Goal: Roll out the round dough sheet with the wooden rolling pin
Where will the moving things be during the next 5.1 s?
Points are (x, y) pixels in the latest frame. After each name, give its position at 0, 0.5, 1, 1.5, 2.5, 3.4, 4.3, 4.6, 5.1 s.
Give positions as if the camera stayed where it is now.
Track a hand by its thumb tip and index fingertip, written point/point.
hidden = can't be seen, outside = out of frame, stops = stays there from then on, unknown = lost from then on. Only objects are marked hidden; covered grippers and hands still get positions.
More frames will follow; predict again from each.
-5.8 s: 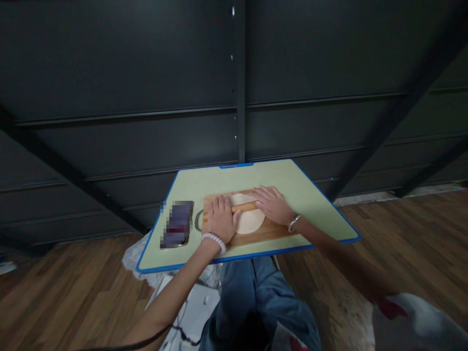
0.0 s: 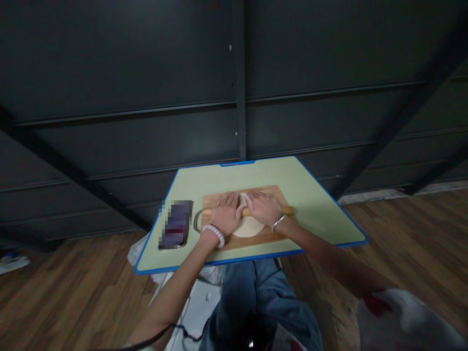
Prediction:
wooden rolling pin: (248, 212) (245, 199) (245, 199) (244, 204) (237, 219) (227, 199) (234, 208) (238, 214) (237, 220)
left hand: (242, 206)/(238, 196) (240, 184)/(235, 187) (236, 183)/(236, 182) (232, 201)/(232, 191) (236, 225)/(226, 208) (223, 192)/(215, 185) (234, 207)/(228, 199) (234, 214)/(231, 204) (228, 219)/(236, 211)
right hand: (247, 199)/(248, 198) (244, 179)/(248, 183) (245, 182)/(247, 185) (239, 203)/(238, 197) (254, 213)/(244, 204) (224, 176)/(227, 176) (251, 216)/(255, 201) (256, 223)/(259, 211) (271, 228)/(262, 221)

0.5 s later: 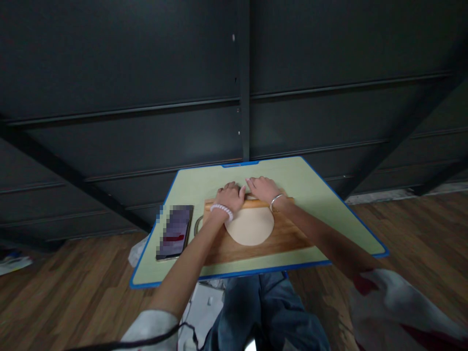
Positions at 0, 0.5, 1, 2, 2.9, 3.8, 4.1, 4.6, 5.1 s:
wooden rolling pin: (249, 204) (249, 203) (248, 209) (241, 226) (230, 203) (238, 214) (242, 221) (241, 228) (243, 233)
left hand: (244, 188)/(238, 190) (239, 187)/(239, 184) (235, 207)/(235, 195) (240, 233)/(229, 215) (226, 196)/(217, 188) (238, 213)/(231, 204) (238, 221)/(234, 209) (231, 227)/(239, 218) (236, 233)/(237, 230)
right hand: (248, 182)/(251, 185) (249, 185)/(251, 187) (243, 209)/(242, 202) (260, 221)/(249, 210) (227, 179)/(229, 179) (257, 223)/(260, 206) (263, 231)/(265, 218) (278, 237)/(268, 229) (275, 248)/(265, 244)

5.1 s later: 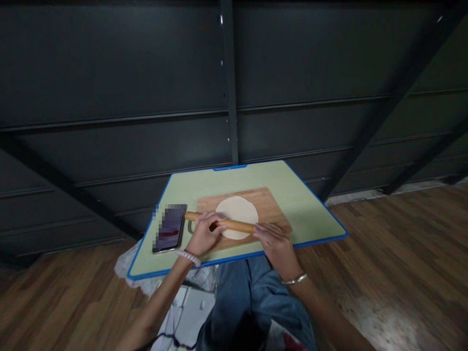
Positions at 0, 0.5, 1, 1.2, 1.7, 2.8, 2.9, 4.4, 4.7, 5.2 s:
wooden rolling pin: (232, 224) (234, 221) (240, 209) (239, 205) (241, 204) (230, 216) (228, 216) (228, 213) (231, 218) (228, 214)
left hand: (226, 225)/(227, 222) (235, 227)/(242, 212) (252, 200)/(253, 192) (253, 195)/(253, 188) (252, 192)/(250, 186) (234, 216)/(235, 204) (233, 220)/(234, 206) (237, 211)/(225, 198) (234, 224)/(233, 210) (221, 226)/(217, 210)
right hand: (259, 234)/(250, 232) (259, 244)/(253, 227) (255, 217)/(259, 202) (260, 201)/(259, 195) (260, 203)/(261, 195) (235, 251)/(242, 227) (240, 243)/(246, 220) (250, 213)/(248, 199) (256, 228)/(256, 211) (251, 204)/(246, 196)

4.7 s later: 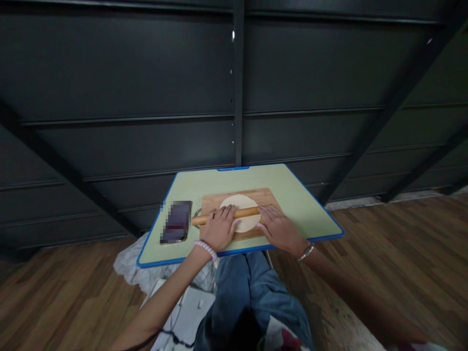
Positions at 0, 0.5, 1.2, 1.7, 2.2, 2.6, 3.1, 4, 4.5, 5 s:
wooden rolling pin: (235, 214) (232, 211) (235, 210) (237, 215) (233, 218) (236, 213) (247, 210) (240, 209) (231, 217) (227, 225)
left hand: (238, 220)/(237, 207) (226, 222)/(221, 207) (220, 209)/(219, 203) (234, 204)/(229, 198) (232, 211)/(230, 204) (241, 211)/(239, 198) (258, 201)/(256, 191) (253, 210)/(258, 200) (243, 222)/(243, 210) (223, 231)/(220, 217)
right hand: (258, 224)/(258, 209) (253, 203)/(248, 196) (261, 215)/(255, 210) (264, 244)/(252, 229) (256, 252)/(245, 237) (246, 253)/(251, 231) (264, 233)/(266, 216) (264, 243)/(254, 225) (259, 242)/(250, 228) (262, 218)/(255, 211)

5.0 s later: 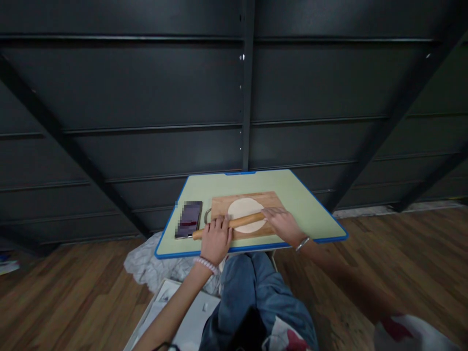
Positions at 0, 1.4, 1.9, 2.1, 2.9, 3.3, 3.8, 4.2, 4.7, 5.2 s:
wooden rolling pin: (235, 223) (223, 215) (229, 218) (230, 219) (240, 215) (243, 208) (249, 201) (249, 203) (244, 209) (241, 213)
left hand: (232, 228)/(230, 216) (224, 216)/(213, 203) (228, 221)/(224, 209) (231, 226)/(229, 212) (239, 202)/(239, 199) (253, 193)/(251, 191) (260, 179)/(259, 184) (255, 183)/(252, 183) (246, 196)/(247, 192) (238, 212)/(237, 206)
right hand: (268, 218)/(262, 212) (215, 198)/(214, 196) (227, 205)/(224, 200) (233, 208)/(230, 203) (245, 228)/(246, 209) (254, 220)/(250, 205) (256, 210)/(256, 199) (256, 210)/(252, 199) (247, 226)/(246, 209) (256, 215)/(248, 208)

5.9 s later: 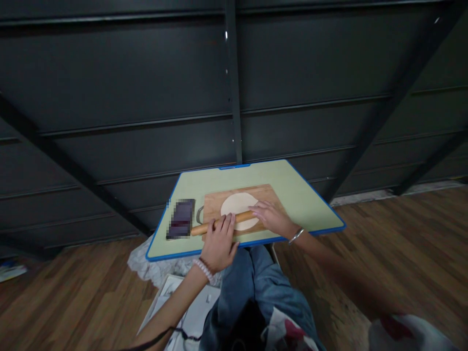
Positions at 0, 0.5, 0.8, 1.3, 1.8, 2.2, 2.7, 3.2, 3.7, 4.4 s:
wooden rolling pin: (233, 220) (235, 224) (237, 227) (238, 221) (236, 208) (236, 199) (235, 193) (236, 196) (236, 206) (239, 218)
left hand: (240, 241)/(237, 216) (235, 245)/(239, 223) (227, 239)/(235, 222) (235, 233)/(238, 213) (237, 206)/(236, 193) (238, 196)/(235, 193) (237, 185)/(232, 190) (236, 188)/(233, 185) (234, 208)/(234, 197) (234, 246)/(241, 230)
right hand: (255, 213)/(249, 211) (261, 225)/(251, 218) (268, 230)/(253, 221) (255, 225)/(252, 209) (250, 196)/(250, 190) (247, 182)/(249, 186) (243, 176)/(246, 180) (244, 183)/(245, 184) (245, 204)/(241, 195) (254, 225)/(244, 215)

